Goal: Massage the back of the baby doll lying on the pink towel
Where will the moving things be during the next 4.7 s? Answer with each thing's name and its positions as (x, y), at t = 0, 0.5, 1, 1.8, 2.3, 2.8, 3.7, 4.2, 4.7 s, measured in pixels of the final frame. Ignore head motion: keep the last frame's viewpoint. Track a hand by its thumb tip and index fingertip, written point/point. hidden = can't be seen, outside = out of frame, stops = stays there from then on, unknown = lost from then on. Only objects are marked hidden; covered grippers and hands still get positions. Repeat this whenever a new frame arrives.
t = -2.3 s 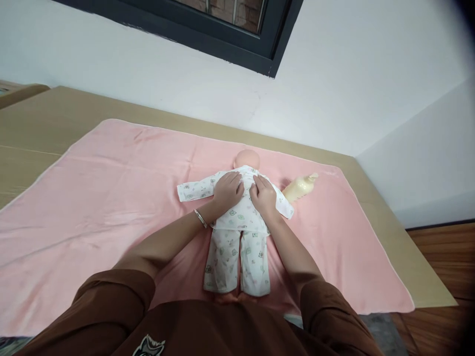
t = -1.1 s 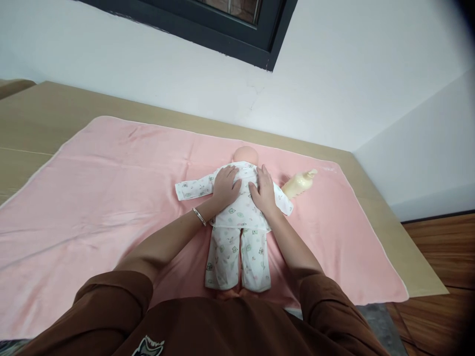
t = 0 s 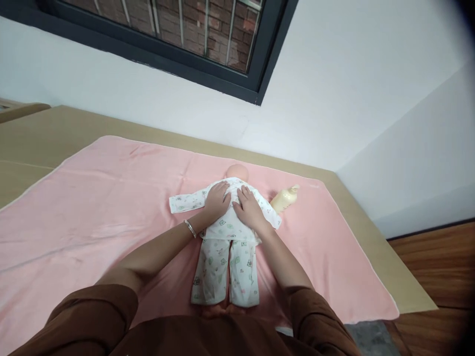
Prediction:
left hand: (229, 193)/(232, 185) (260, 186)/(265, 186) (282, 182)/(288, 186) (252, 197)/(259, 196) (244, 198)/(257, 189) (242, 196)/(247, 195) (231, 192)/(233, 186) (229, 189)/(234, 184) (236, 193)/(235, 185)
right hand: (234, 203)/(235, 190) (277, 211)/(274, 190) (292, 195)/(287, 183) (227, 231)/(232, 198) (214, 272)/(216, 232) (242, 208)/(236, 192) (237, 202)/(235, 191) (232, 204)/(234, 190) (236, 199)/(236, 186)

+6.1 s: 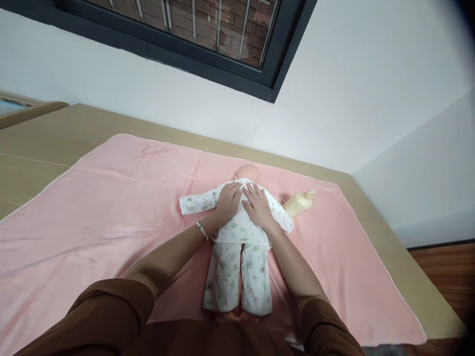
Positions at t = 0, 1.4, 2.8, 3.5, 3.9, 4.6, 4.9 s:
right hand: (243, 203)/(241, 190) (253, 196)/(255, 186) (252, 198)/(253, 191) (253, 198)/(255, 187) (255, 199)/(258, 190) (257, 200)/(254, 192) (256, 200)/(253, 186)

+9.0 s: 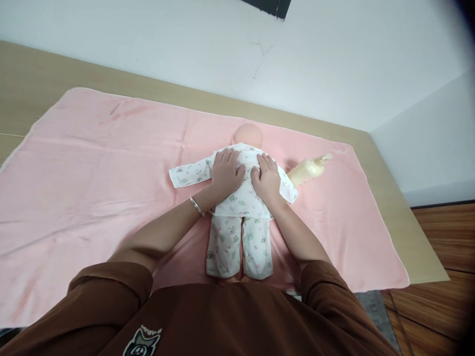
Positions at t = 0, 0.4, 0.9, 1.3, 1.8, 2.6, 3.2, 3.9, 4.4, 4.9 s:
left hand: (241, 166)/(241, 154) (242, 167)/(245, 160) (243, 167)/(244, 165) (248, 167)/(248, 156) (240, 166)/(240, 167) (243, 165)/(240, 155) (244, 164)/(238, 145) (244, 164)/(241, 150) stops
right hand: (255, 168)/(257, 155) (256, 169)/(253, 160) (257, 169)/(253, 161) (255, 168)/(252, 155) (257, 169)/(257, 159) (256, 167)/(254, 156) (254, 169)/(269, 148) (252, 170)/(255, 151) (250, 172)/(248, 154) (234, 214)/(236, 187)

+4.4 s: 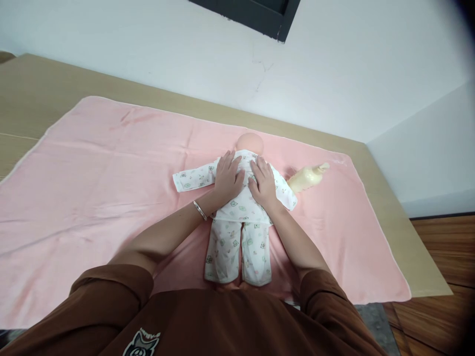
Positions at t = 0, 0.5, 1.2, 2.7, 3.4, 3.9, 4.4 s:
left hand: (244, 170)/(243, 157) (243, 169)/(242, 157) (231, 160)/(238, 143) (306, 160)/(321, 168) (288, 188)/(298, 194) (249, 175)/(261, 177) (250, 169)/(272, 174)
right hand: (250, 178)/(249, 161) (235, 219)/(237, 192) (239, 219)/(235, 216) (316, 178)/(322, 159) (311, 177)/(314, 164) (266, 194)/(261, 192) (233, 221)/(229, 217)

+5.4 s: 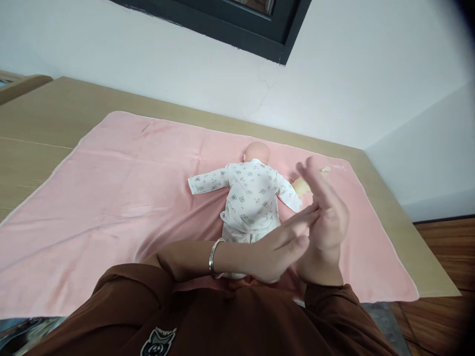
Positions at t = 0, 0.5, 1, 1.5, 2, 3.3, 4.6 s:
left hand: (318, 234)/(346, 233) (264, 176)/(279, 181) unknown
right hand: (326, 210)/(310, 168) (237, 232)/(259, 181) (246, 227)/(269, 177) (254, 181)/(250, 166) (252, 190)/(244, 179) (255, 174)/(258, 163) (255, 176)/(261, 166)

